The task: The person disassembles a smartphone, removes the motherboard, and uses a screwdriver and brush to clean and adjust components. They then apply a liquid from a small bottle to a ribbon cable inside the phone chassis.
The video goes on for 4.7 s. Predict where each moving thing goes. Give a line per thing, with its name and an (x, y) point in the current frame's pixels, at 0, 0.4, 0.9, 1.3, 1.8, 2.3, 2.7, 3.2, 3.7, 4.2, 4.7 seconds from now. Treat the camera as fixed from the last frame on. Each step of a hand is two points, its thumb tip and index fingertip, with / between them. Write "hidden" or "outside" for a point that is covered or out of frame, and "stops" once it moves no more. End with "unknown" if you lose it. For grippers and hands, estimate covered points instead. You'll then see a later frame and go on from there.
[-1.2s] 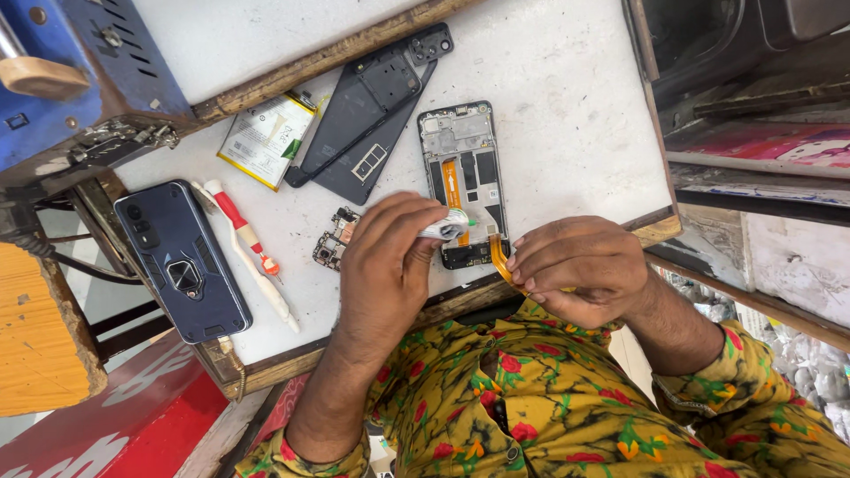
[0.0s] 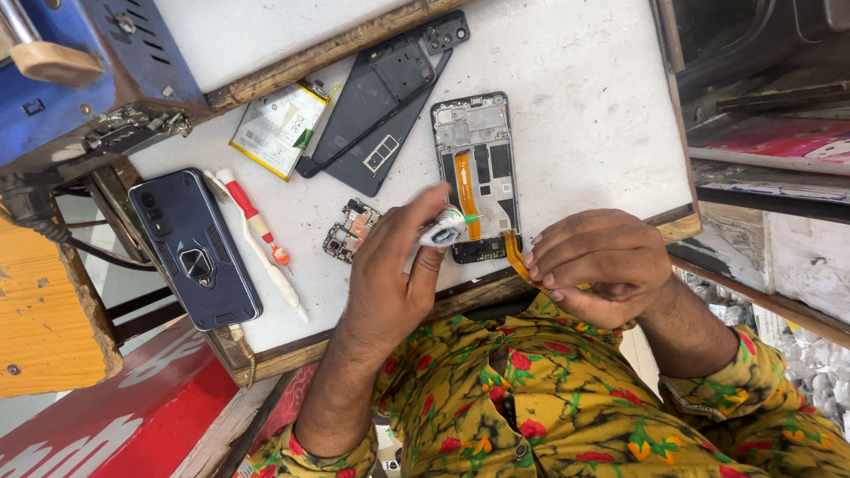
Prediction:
small white glue tube: (444, 230) (456, 229) (490, 225) (493, 226) (495, 227) (495, 226) (497, 218) (480, 207) (478, 198) (465, 194) (480, 188)
left hand: (441, 238)/(440, 199) (451, 235)/(461, 202) (482, 234)/(493, 207) (478, 235)/(494, 208) (478, 233)/(495, 210) (477, 234)/(496, 211) (475, 230)/(497, 205) (467, 213)/(479, 192) (462, 208)/(478, 186) (457, 203)/(468, 182) (467, 195)/(475, 174)

